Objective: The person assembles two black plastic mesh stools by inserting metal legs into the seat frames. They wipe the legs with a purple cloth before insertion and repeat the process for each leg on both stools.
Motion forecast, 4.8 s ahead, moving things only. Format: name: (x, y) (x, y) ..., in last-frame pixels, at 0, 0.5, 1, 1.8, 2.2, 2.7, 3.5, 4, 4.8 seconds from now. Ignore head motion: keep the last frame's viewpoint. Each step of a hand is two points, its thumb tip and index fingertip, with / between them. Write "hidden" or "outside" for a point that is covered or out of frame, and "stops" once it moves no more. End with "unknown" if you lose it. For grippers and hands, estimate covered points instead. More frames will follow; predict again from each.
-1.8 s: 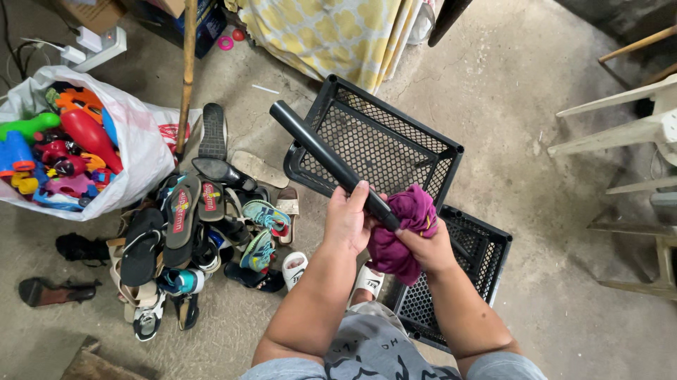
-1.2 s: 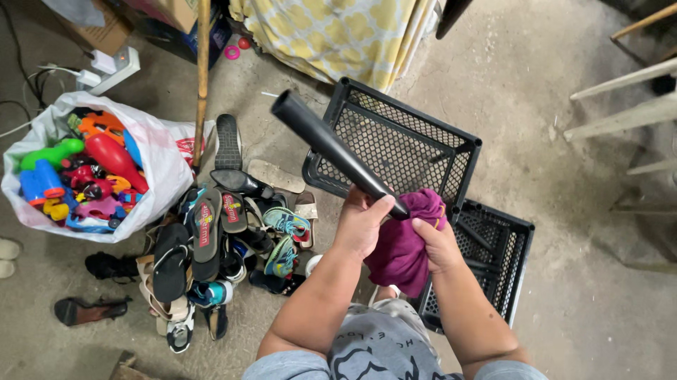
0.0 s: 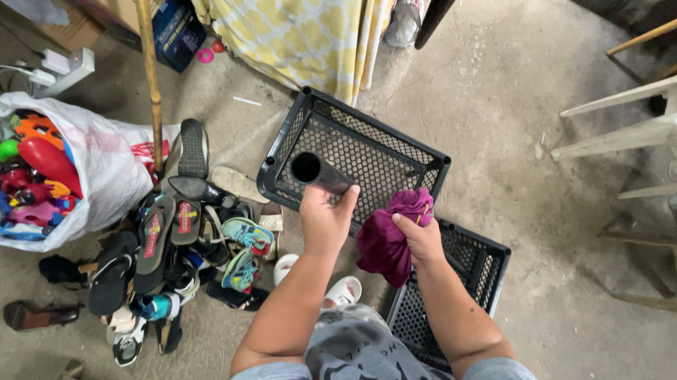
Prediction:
purple cloth: (394, 236) (394, 209) (360, 169) (355, 162) (355, 161) (353, 158) (353, 155) (350, 153) (401, 156)
black tube leg: (324, 177) (346, 121) (314, 59) (321, 42) (327, 40) (335, 38) (336, 41) (334, 50) (325, 51)
left hand: (356, 188)/(343, 183) (360, 138)/(351, 131) (327, 79)/(315, 62) (327, 61)/(321, 44) (331, 61)/(325, 43) (335, 60)/(331, 44) (335, 65)/(332, 50) (329, 80)/(319, 62) (401, 139)/(404, 131)
right hand: (398, 217)/(399, 205) (397, 187)/(398, 179) (367, 151)/(368, 144) (364, 147)/(365, 142) (363, 148)/(364, 142) (361, 144)/(362, 139) (362, 141)/(363, 138) (361, 140)/(363, 135) (406, 160)/(411, 155)

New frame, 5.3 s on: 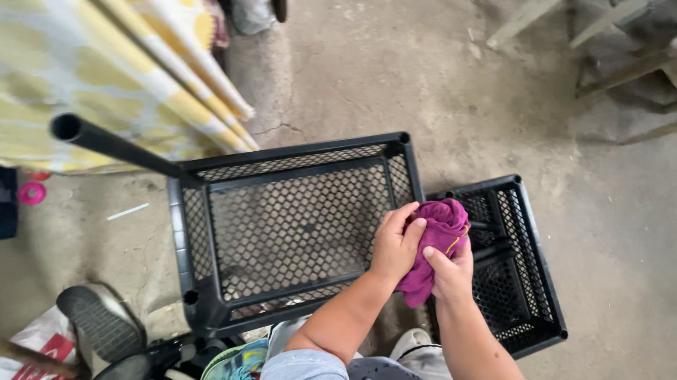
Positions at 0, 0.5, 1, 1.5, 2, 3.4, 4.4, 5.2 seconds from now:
purple cloth: (436, 243) (521, 282) (559, 321) (553, 334) (519, 313) (507, 307) (493, 295) (440, 314)
black tube leg: (491, 250) (491, 250) (491, 250) (491, 250) (491, 250) (493, 250) (526, 240) (430, 242)
left hand: (422, 221)/(418, 205) (522, 258)/(521, 246) (535, 273)/(534, 267) (495, 268)/(495, 259) (464, 268)/(464, 265) (476, 276)/(472, 265) (476, 299)/(478, 281) (447, 281)/(427, 249)
right hand: (427, 248)/(446, 218) (517, 282)/(535, 256) (574, 316)/(595, 310) (569, 328)/(581, 325) (526, 309)/(537, 303) (514, 301)/(522, 295) (491, 286)/(490, 266) (426, 300)/(423, 271)

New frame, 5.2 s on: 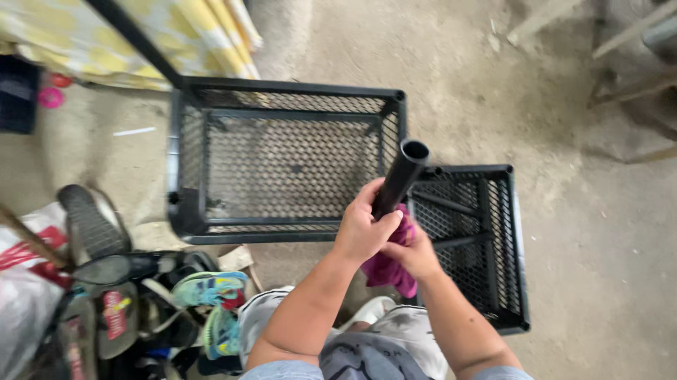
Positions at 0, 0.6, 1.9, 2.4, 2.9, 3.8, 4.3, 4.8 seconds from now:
purple cloth: (391, 259) (341, 216) (324, 235) (339, 227) (316, 248) (307, 233) (312, 178) (278, 201)
black tube leg: (397, 184) (309, 204) (289, 229) (276, 230) (239, 234) (242, 229) (268, 196) (292, 226)
left hand: (399, 212)/(388, 180) (289, 218)/(287, 192) (290, 250)/(282, 218) (268, 254)/(266, 226) (235, 253)/(236, 230) (242, 241)/(229, 225) (260, 228)/(226, 196) (263, 214)/(253, 188)
right hand: (380, 242)/(385, 216) (343, 220)/(355, 183) (322, 227)/(314, 200) (348, 219)/(337, 182) (316, 218)/(299, 203) (306, 191)/(295, 178) (331, 154)/(325, 127) (276, 211)/(266, 184)

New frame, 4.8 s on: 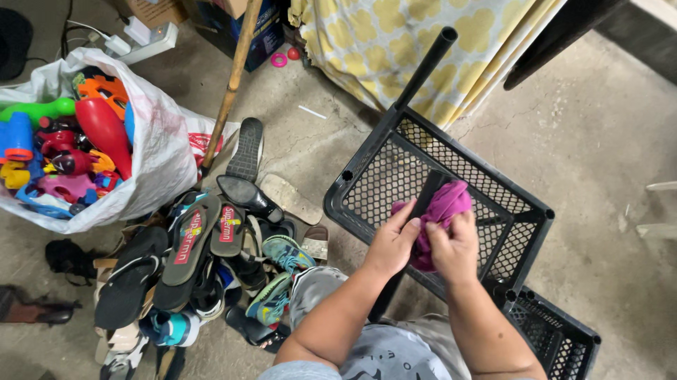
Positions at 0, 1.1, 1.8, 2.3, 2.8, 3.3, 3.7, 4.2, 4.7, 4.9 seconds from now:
purple cloth: (440, 220) (446, 218) (429, 234) (441, 235) (444, 241) (442, 245) (432, 252) (457, 249) (429, 260) (421, 265)
black tube leg: (407, 245) (410, 257) (405, 240) (416, 240) (419, 246) (426, 230) (421, 204) (417, 195) (396, 183) (394, 185)
left hand: (419, 222)/(417, 200) (415, 225)/(425, 216) (411, 215)/(409, 194) (419, 214)/(421, 195) (428, 220)/(425, 201) (432, 212)/(431, 191) (423, 178)/(422, 160) (420, 178)/(410, 156) (387, 163)/(384, 146) (380, 162)/(379, 145)
right hand: (433, 225)/(440, 203) (452, 206)/(449, 194) (422, 232)/(424, 216) (436, 236)/(438, 219) (435, 245)/(440, 227) (440, 240)/(438, 229) (429, 253)/(428, 237) (471, 246)/(465, 235) (423, 281)/(426, 257) (427, 273)/(424, 251)

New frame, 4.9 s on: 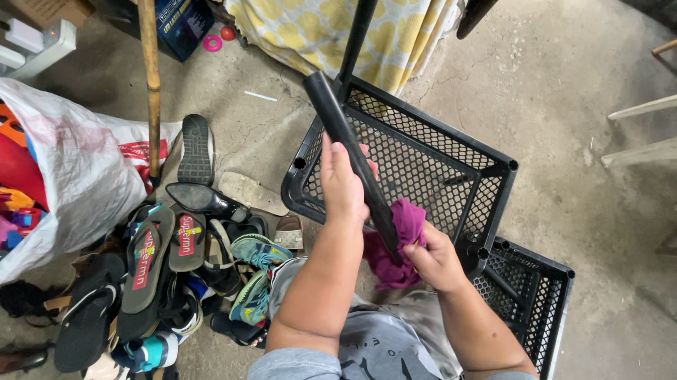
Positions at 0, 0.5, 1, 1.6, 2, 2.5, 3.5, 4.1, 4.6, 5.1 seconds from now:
purple cloth: (398, 243) (409, 237) (389, 236) (394, 222) (389, 220) (389, 225) (389, 228) (386, 232) (388, 232) (393, 234)
black tube leg: (357, 165) (333, 157) (330, 170) (327, 159) (342, 156) (334, 156) (339, 157) (340, 167) (340, 170) (319, 167)
left hand: (337, 143)/(334, 123) (352, 149)/(334, 145) (345, 169)/(328, 151) (339, 176)/(317, 156) (337, 165)/(317, 141) (327, 162)/(316, 140) (332, 159)/(320, 148) (330, 162)/(316, 152) (332, 166)/(317, 153) (335, 165)/(308, 155)
right hand: (405, 249)/(400, 228) (443, 212)/(425, 198) (401, 218)/(400, 202) (404, 208)/(406, 198) (399, 209)/(402, 199) (399, 212)/(401, 203) (399, 216)/(401, 206) (399, 218)/(400, 208) (401, 219)/(403, 210) (408, 221)/(410, 212)

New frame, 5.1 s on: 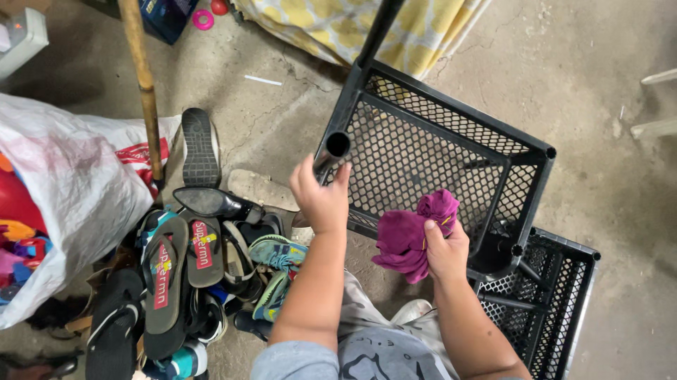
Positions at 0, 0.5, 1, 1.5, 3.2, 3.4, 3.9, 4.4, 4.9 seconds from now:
purple cloth: (414, 235) (450, 239) (500, 266) (534, 288) (569, 302) (568, 303) (554, 354) (543, 353) (534, 351)
black tube leg: (328, 158) (283, 154) (283, 154) (283, 154) (283, 154) (283, 154) hidden hidden hidden
left hand: (348, 168)/(317, 159) (428, 192)/(421, 184) (497, 244)/(493, 229) (532, 277)/(535, 269) (542, 306)/(547, 310) (533, 293)/(543, 298) (541, 305)/(544, 299) (522, 307)/(524, 307) (503, 307)/(499, 307)
right hand: (430, 221)/(431, 210) (466, 229)/(472, 216) (506, 263)/(516, 254) (528, 294)/(537, 279) (549, 323)/(578, 312) (552, 318)/(573, 312) (567, 345)/(572, 347) (559, 347)/(561, 349) (545, 348)/(547, 350)

